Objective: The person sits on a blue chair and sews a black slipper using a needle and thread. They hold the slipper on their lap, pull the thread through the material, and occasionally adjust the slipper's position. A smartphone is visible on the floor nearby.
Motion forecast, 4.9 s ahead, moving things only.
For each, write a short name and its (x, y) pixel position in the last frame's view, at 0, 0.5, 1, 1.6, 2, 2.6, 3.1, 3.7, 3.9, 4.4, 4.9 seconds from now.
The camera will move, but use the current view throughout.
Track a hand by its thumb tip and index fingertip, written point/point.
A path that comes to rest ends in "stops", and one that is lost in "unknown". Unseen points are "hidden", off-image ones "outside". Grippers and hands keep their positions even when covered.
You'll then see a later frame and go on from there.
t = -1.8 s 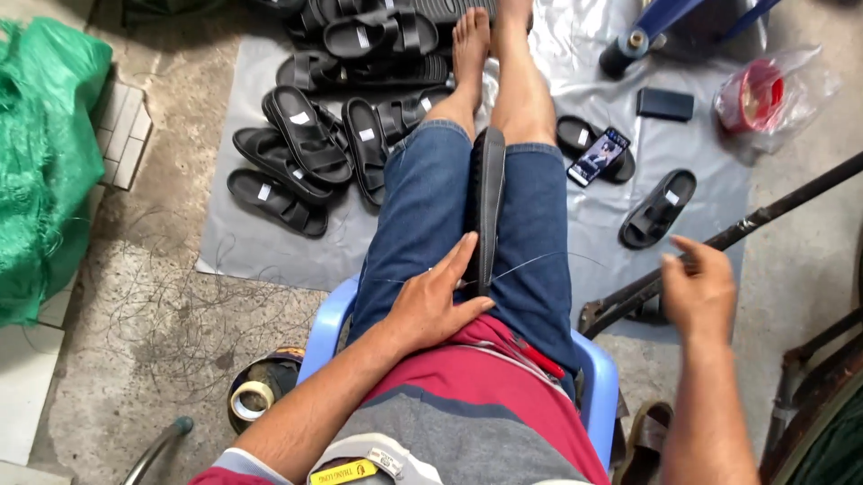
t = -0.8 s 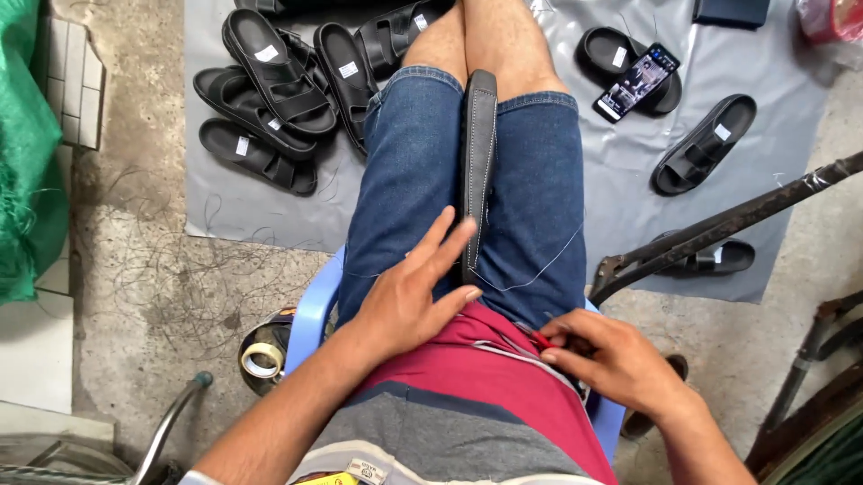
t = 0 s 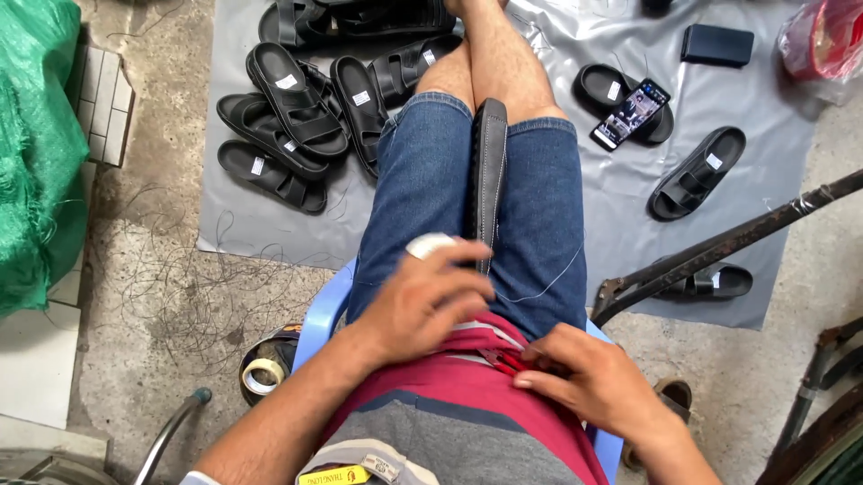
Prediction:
thin sewing thread: (539, 294) (539, 294) (539, 294) (539, 294) (539, 294) (475, 255) (478, 283) (466, 281) (482, 277) (516, 267) (516, 278)
left hand: (480, 301)/(488, 295) (480, 294)/(478, 224) (484, 292)/(482, 222) (489, 290)/(488, 226) (492, 292)/(488, 225) (472, 280)/(476, 262) (458, 303)/(457, 306) (451, 280)/(493, 244) (457, 274)/(499, 243) (498, 292)/(503, 239) (492, 290)/(495, 285)
right hand: (518, 383)/(525, 363) (529, 286)/(500, 267) (533, 282)/(499, 267) (527, 295)/(498, 270) (523, 282)/(501, 267) (528, 289)/(510, 271) (513, 285)/(496, 268) (504, 286)/(491, 262) (545, 297)/(506, 263) (564, 289)/(526, 257) (526, 269)/(533, 296)

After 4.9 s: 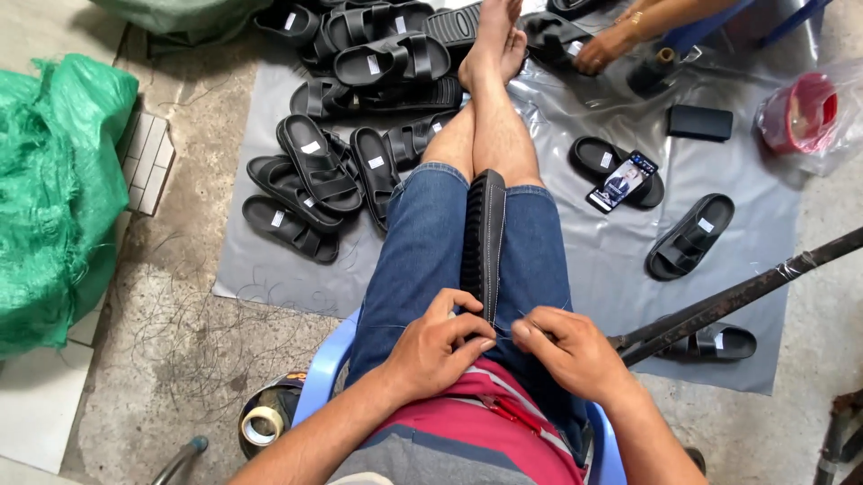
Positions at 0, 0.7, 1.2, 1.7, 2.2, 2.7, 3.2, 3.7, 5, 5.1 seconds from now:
wooden-handled sewing awl: hidden hidden (532, 319) (528, 319) (528, 321) (535, 330) (522, 355) (537, 365) hidden hidden
thin sewing thread: (504, 333) (502, 336) (501, 339) (495, 326) (471, 323) (463, 321) (565, 331) stops
left hand: (487, 343)/(490, 339) (477, 356)/(482, 352) (455, 329)/(463, 310) (458, 330)/(477, 310) (465, 328)/(477, 307) (437, 319)/(453, 298) (421, 301)/(414, 260) (478, 348)/(469, 274) (473, 341)/(470, 274) (473, 339)/(470, 274)
right hand: (518, 325)/(526, 351) (739, 258)/(762, 250) (506, 313)/(504, 309) (500, 308)/(497, 302) (500, 305)/(497, 299) (506, 323)/(503, 317) (496, 353)/(492, 348) (505, 372)/(501, 363) (517, 325)/(485, 315) (518, 326)/(485, 314)

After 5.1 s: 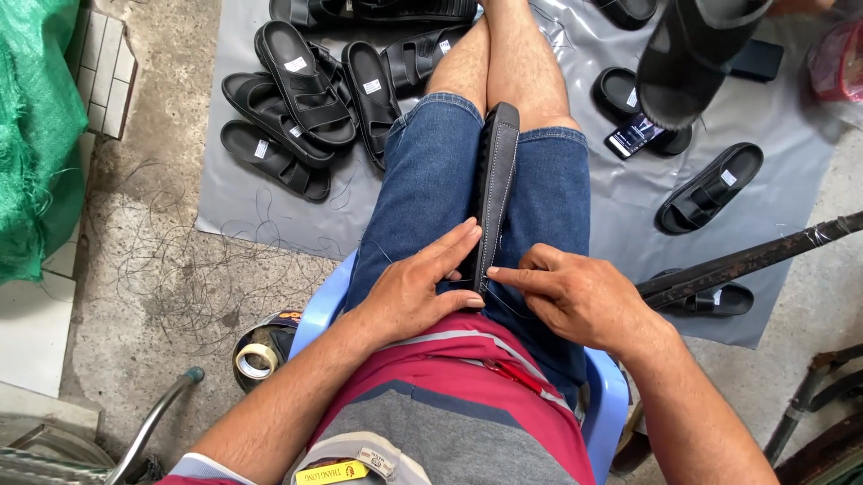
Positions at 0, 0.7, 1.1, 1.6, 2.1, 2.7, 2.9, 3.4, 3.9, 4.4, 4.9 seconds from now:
black slipper with white stitching: (495, 198) (500, 200) (503, 197) (506, 195) (507, 189) (512, 195) (512, 200) (507, 208) stops
black SPORT slipper: (694, 54) (694, 54) (694, 54) (694, 54) (647, 87) (721, 58) (803, 19) outside (804, 90) (808, 95) (793, 94)
left hand: (479, 303)/(480, 230) (490, 300)/(493, 231) (505, 298)/(509, 228) (495, 285)/(494, 225) (488, 259)/(486, 226) (488, 254)/(495, 224) (489, 255)/(496, 225) (487, 257)/(498, 224) stops
right hand: (529, 291)/(494, 276) (524, 292)/(497, 276) (513, 285)/(509, 274) (608, 197)/(604, 194) (592, 187)/(598, 200) (607, 181)/(607, 195) (633, 181)/(635, 194) (654, 198)/(654, 200) (643, 214)/(651, 223) (641, 218)/(637, 216) (643, 214)/(634, 209)

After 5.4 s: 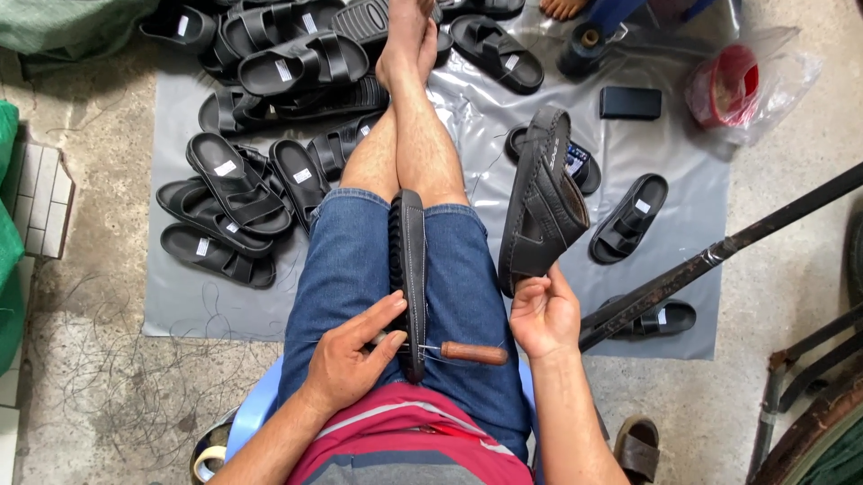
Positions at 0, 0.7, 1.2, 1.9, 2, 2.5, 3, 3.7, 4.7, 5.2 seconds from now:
black SPORT slipper: (542, 202) (524, 193) (498, 207) (487, 219) (484, 222) (490, 216) (490, 218) (490, 219) (498, 211) (503, 202)
right hand: (552, 261)/(543, 256) (558, 261)/(556, 266) (535, 276)/(532, 272) (515, 287)/(516, 276) (511, 288)/(513, 280) (522, 282)/(523, 270) (522, 284)/(522, 275) (522, 285)/(521, 274) (528, 278)/(526, 270) (532, 269)/(526, 266)

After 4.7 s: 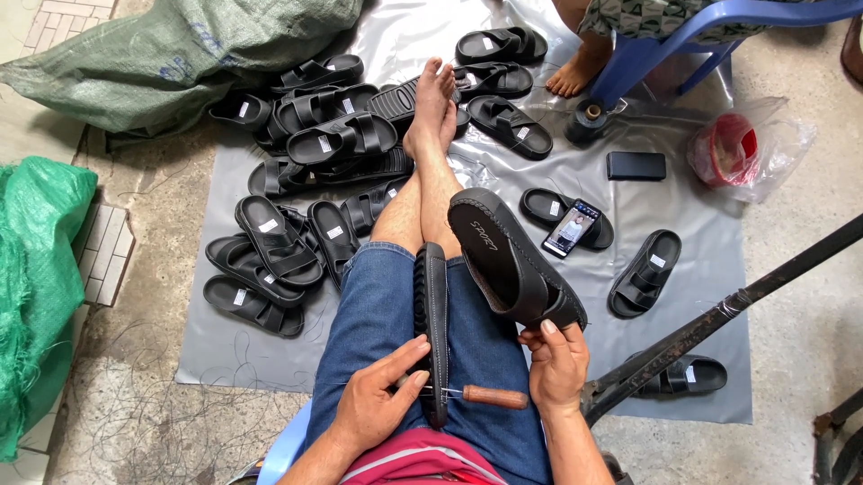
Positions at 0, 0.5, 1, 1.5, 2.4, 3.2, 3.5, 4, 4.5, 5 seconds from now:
wooden-handled sewing awl: (484, 395) (484, 395) (484, 395) (484, 395) (484, 395) (453, 387) hidden hidden hidden (513, 381)
black SPORT slipper: (515, 263) (520, 255) (521, 254) (529, 251) outside hidden hidden hidden hidden hidden
thin sewing thread: hidden hidden hidden hidden hidden (413, 391) (421, 398) (423, 399) (426, 400) (485, 388)
left hand: (422, 376)/(428, 345) (422, 376)/(428, 345) (422, 375)/(428, 346) (423, 376)/(427, 346) (422, 376)/(427, 346) (396, 374)/(403, 342) (400, 410)/(410, 401) (405, 415)/(416, 410) (419, 410)/(435, 369) (429, 396)/(468, 369)
right hand: (547, 326)/(544, 318) (549, 317)/(544, 315) (548, 315)/(545, 319) (572, 301)/(565, 312) (561, 27)/outside (458, 393)/(450, 377) (464, 397)/(446, 387) (457, 408)/(443, 395) (462, 406)/(446, 393) (536, 403)/(506, 377)

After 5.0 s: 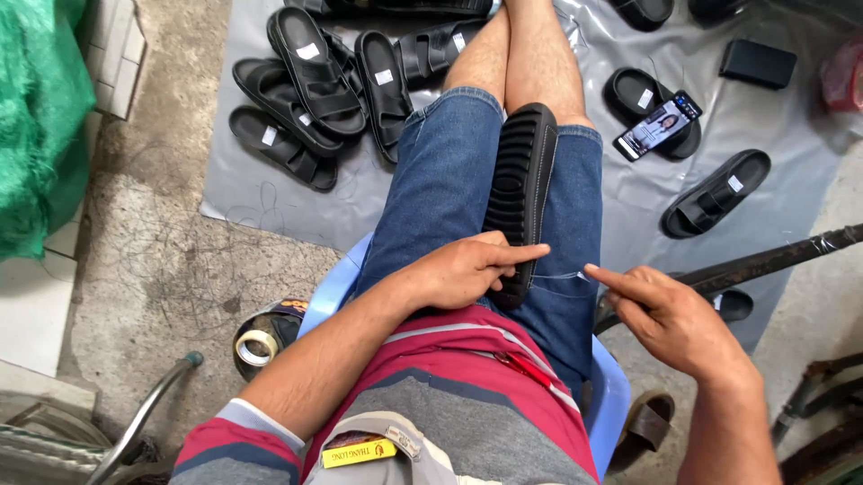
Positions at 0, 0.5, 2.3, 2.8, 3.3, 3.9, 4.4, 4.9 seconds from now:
wooden-handled sewing awl: (585, 275) (607, 281) (546, 282) (558, 268) (552, 279) (524, 268) hidden hidden
thin sewing thread: (556, 276) (545, 279) (528, 293) (540, 250) (527, 247) (534, 287) (534, 287) hidden
left hand: (495, 273)/(547, 253) (493, 271)/(534, 250) (497, 292)/(518, 264) (472, 326)/(492, 341) (488, 282)/(505, 256) (495, 282)/(506, 224) (507, 285)/(512, 217) (516, 285)/(518, 219)
right hand: (615, 301)/(586, 269) (570, 283)/(572, 273) (563, 289)/(560, 265) (535, 256)/(533, 253) (527, 265)/(527, 259) (555, 280)/(530, 265) stops

